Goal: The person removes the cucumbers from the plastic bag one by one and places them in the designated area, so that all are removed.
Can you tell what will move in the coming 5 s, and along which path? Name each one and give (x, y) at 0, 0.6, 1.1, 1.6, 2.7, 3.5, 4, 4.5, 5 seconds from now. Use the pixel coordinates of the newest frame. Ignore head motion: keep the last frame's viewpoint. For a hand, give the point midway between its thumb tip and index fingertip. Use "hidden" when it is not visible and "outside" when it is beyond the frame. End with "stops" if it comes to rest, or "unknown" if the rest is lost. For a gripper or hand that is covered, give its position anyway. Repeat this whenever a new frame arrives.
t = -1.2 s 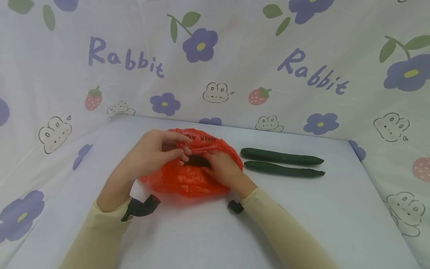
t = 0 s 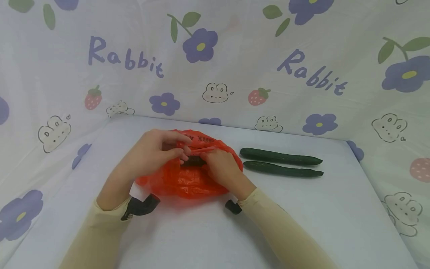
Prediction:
dark green cucumber: (193, 161) (194, 158) (203, 156) (212, 157) (230, 155) (252, 157) (272, 161) (286, 168) (290, 174)
red plastic bag: (190, 171) (188, 168) (185, 164) (186, 164) (186, 163) stops
left hand: (194, 148) (192, 146) (189, 145) stops
right hand: (206, 160) (210, 157) (215, 154) (226, 155) (249, 155) (272, 160) (290, 163) (302, 170) (305, 176)

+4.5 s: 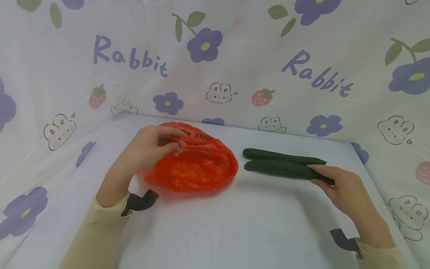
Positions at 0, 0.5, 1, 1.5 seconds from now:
dark green cucumber: (289, 169) (293, 176) (290, 181) (289, 184)
right hand: (306, 171) (308, 177) (305, 181) (304, 182)

